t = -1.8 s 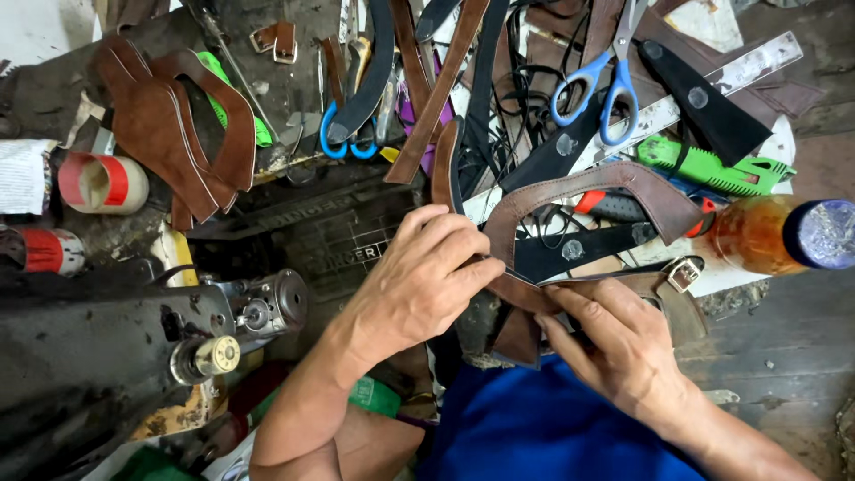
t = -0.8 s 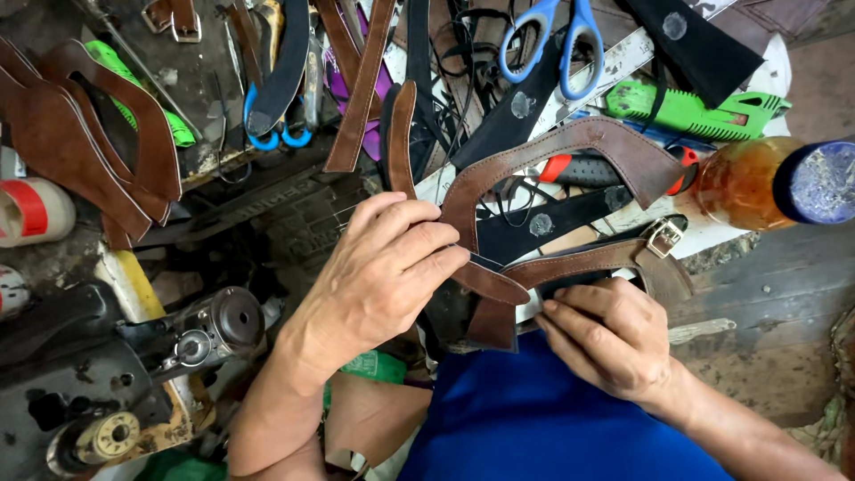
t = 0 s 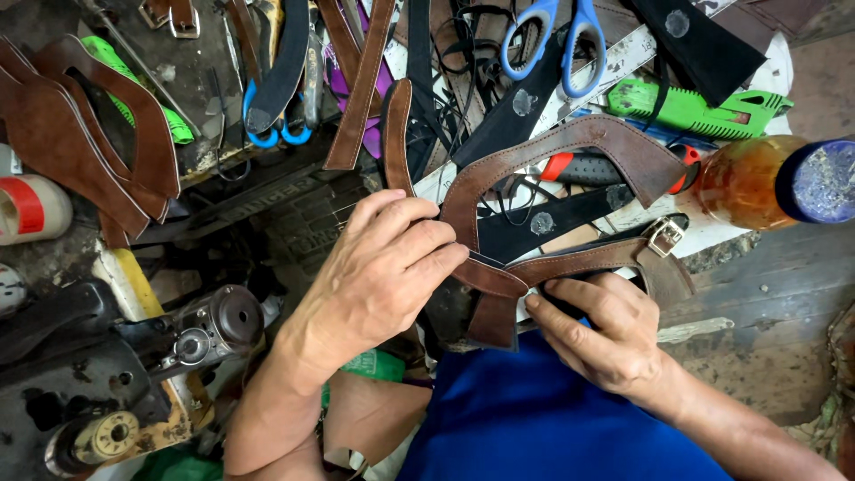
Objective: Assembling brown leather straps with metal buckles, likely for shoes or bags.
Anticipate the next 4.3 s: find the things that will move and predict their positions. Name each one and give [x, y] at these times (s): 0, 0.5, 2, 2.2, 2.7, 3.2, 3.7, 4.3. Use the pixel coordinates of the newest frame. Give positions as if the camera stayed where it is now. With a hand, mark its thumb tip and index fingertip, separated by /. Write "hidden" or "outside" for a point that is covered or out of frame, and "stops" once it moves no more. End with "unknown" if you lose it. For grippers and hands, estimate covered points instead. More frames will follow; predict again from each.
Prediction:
curved brown leather strap: [399, 182] [396, 180] [395, 183] [400, 196] [403, 201] [399, 206] [407, 217] [418, 231]
arched brown leather piece with buckle: [574, 263] [576, 262] [575, 265] [577, 261] [575, 261] [572, 259] [580, 263] [591, 268]
left hand: [448, 255]/[464, 251] [444, 251]/[462, 250] [439, 258]/[460, 258] [464, 272]/[478, 278] [479, 274]/[488, 278] [483, 278]/[493, 275] [507, 322]/[514, 294] [546, 335]/[533, 294]
right hand: [542, 320]/[532, 302] [541, 320]/[529, 297] [530, 305]/[524, 292] [530, 306]/[525, 292] [526, 306]/[523, 286] [529, 333]/[508, 288] [546, 350]/[522, 303] [647, 288]/[671, 269]

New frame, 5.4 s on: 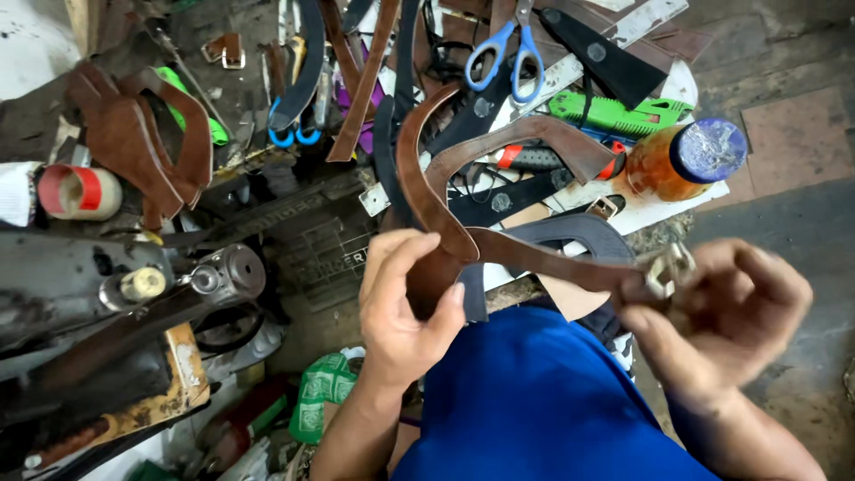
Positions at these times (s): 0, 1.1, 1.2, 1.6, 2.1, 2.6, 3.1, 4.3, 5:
curved brown leather strap: [417, 191] [509, 153] [478, 143] [393, 176] [404, 222] [396, 210] [387, 202] [379, 192] [379, 192]
arched brown leather piece with buckle: [548, 262] [385, 221] [372, 229] [516, 288] [535, 266] [532, 241] [522, 230] [510, 226] hidden
arched brown leather piece: [502, 136] [502, 136] [502, 136] [502, 136] [502, 136] [502, 136] [502, 136] [507, 109] [546, 221]
left hand: [457, 284]/[437, 238] [431, 231]/[459, 223] [420, 238]/[426, 203] [433, 257]/[448, 227] [477, 304]/[448, 271] [491, 282]/[472, 267] [475, 270]/[463, 256] [475, 134]/[479, 123] [504, 239]/[510, 237]
right hand: [627, 313]/[744, 259] [580, 300]/[573, 271] [584, 298]/[579, 271] [687, 342]/[587, 242] [608, 287]/[627, 222] [585, 251]/[607, 224] [582, 236]/[598, 218] [576, 228]/[591, 229] [608, 233]/[611, 223]

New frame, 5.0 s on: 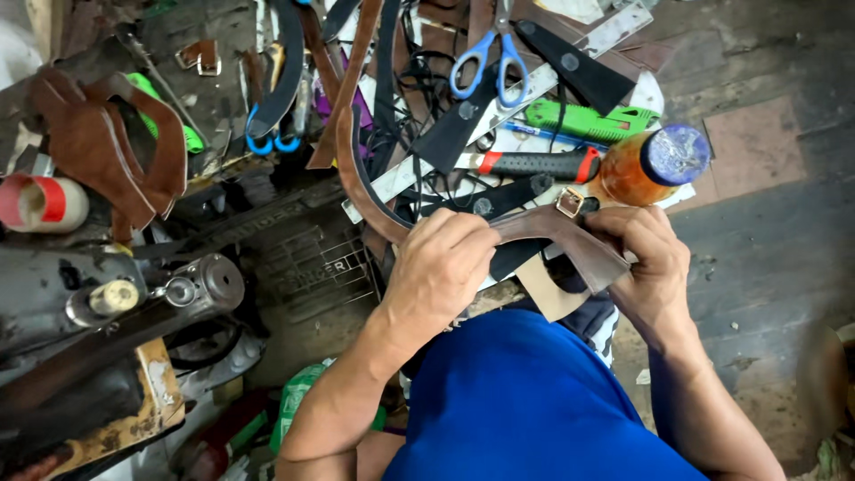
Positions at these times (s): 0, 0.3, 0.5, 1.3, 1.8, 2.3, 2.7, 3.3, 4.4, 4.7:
metal buckle with leather tab: [204, 57] [204, 57] [204, 57] [204, 57] [204, 57] [204, 57] [204, 57] [204, 57] [476, 221] [583, 285]
left hand: [488, 242]/[494, 241] [495, 239]/[498, 237] [494, 239]/[499, 234] [503, 241]/[503, 239] [502, 238]/[505, 238] [494, 236]/[490, 245] [489, 233]/[491, 240] [497, 234]/[496, 236] [291, 36]/[271, 9] [584, 282]/[576, 277]
right hand: [587, 234]/[590, 225] [636, 255]/[609, 227] [608, 263]/[604, 234] [633, 364]/[648, 346] [705, 409]/[694, 392] [563, 255]/[586, 243] [572, 236]/[585, 241] [651, 346]/[663, 353] [630, 300]/[626, 265] [600, 297]/[601, 286]

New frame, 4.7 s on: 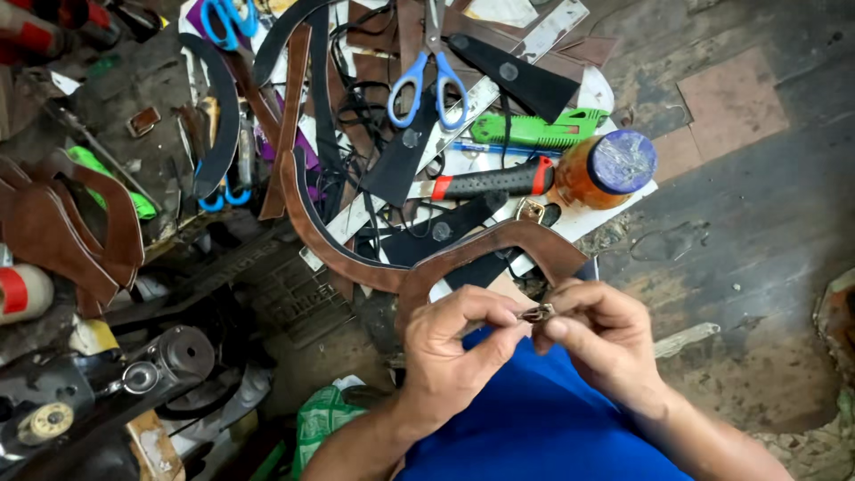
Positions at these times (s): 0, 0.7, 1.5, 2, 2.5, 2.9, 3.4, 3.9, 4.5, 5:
arched brown leather piece: [481, 243] [481, 243] [512, 235] stops
metal buckle with leather tab: [537, 314] [555, 285] [533, 222] [529, 220] [526, 219] [526, 218] [524, 217] stops
left hand: [525, 325]/[515, 323] [532, 299]/[532, 291] [505, 239]/[511, 238] [504, 238]/[508, 238] [504, 239]/[509, 239] [505, 238]/[510, 238] [507, 237]/[520, 230] [505, 238]/[524, 230] [503, 237]/[524, 230] [500, 236]/[516, 225]
right hand: [552, 328]/[552, 317] [579, 284]/[575, 278] [560, 222]/[558, 207] [552, 216]/[550, 201] [548, 217]/[545, 201] [548, 217]/[541, 207] [545, 214]/[540, 207] [550, 223]/[553, 205] [529, 239]/[537, 215] [528, 254]/[521, 235]

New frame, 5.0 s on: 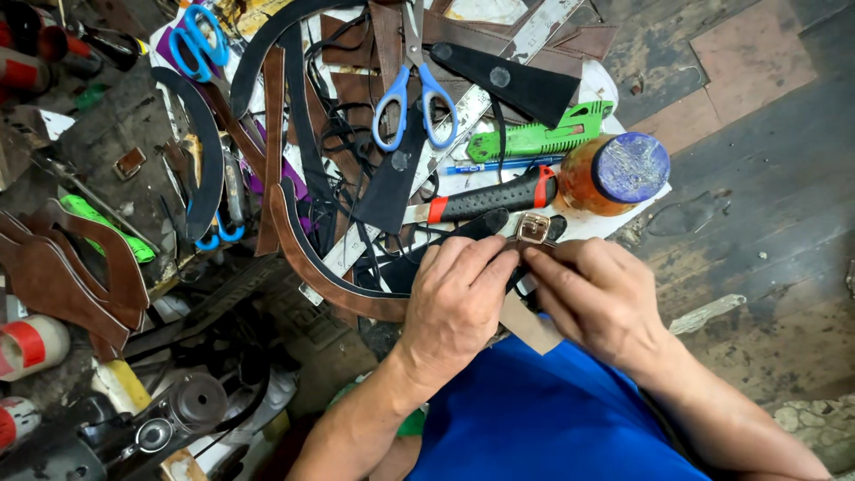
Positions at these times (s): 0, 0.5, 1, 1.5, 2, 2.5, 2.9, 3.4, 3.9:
arched brown leather piece: [514, 254] [506, 257] [497, 271] [452, 296] [451, 297] [455, 293] [456, 291] [423, 298] [440, 281]
curved brown leather strap: [210, 144] [210, 144] [210, 144] [192, 125] [173, 104] [181, 295] [257, 337] [296, 312] [309, 291]
left hand: [504, 264]/[521, 252] [505, 278]/[501, 282] [478, 255]/[478, 261] [156, 68]/[167, 54] [201, 156]/[193, 150] [152, 305]/[137, 283] [277, 359]/[261, 332] [324, 338]/[306, 323] [335, 315]/[322, 301]
right hand: [536, 278]/[527, 258] [515, 286]/[517, 262] [511, 307]/[508, 276] [520, 321]/[519, 287] [551, 316]/[562, 288] [537, 325]/[537, 317] [451, 341]/[448, 331] [423, 322]/[430, 318] [435, 328]/[432, 312]

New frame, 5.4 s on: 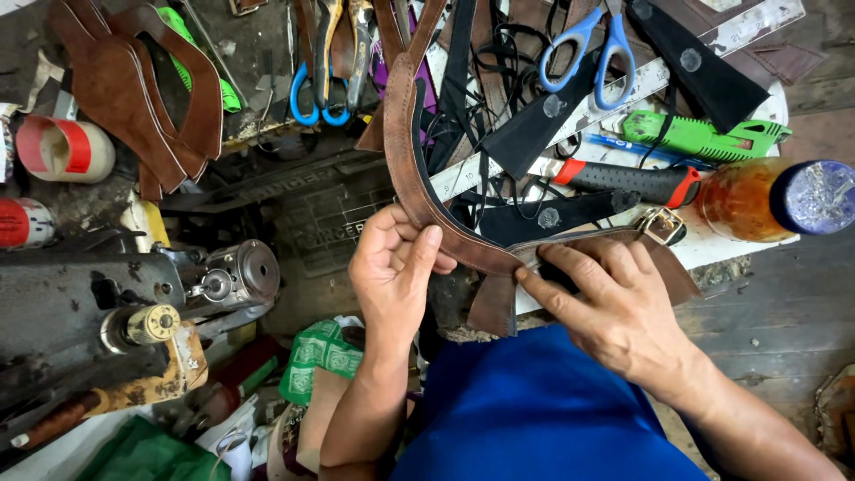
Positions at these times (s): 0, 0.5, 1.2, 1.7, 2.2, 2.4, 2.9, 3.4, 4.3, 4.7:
left hand: [434, 230]/[416, 211] [436, 228]/[417, 210] [440, 227]/[416, 208] [447, 246]/[431, 226] [498, 314]/[501, 273] [511, 322]/[507, 273] [530, 342]/[511, 276] [541, 335]/[521, 275] [538, 320]/[515, 275] [534, 325]/[514, 272]
right hand: [557, 303]/[524, 277] [548, 295]/[519, 275] [542, 304]/[516, 273] [530, 310]/[499, 267] [538, 316]/[514, 280] [533, 322]/[512, 278] [531, 322]/[513, 278] [528, 323]/[525, 281] stops

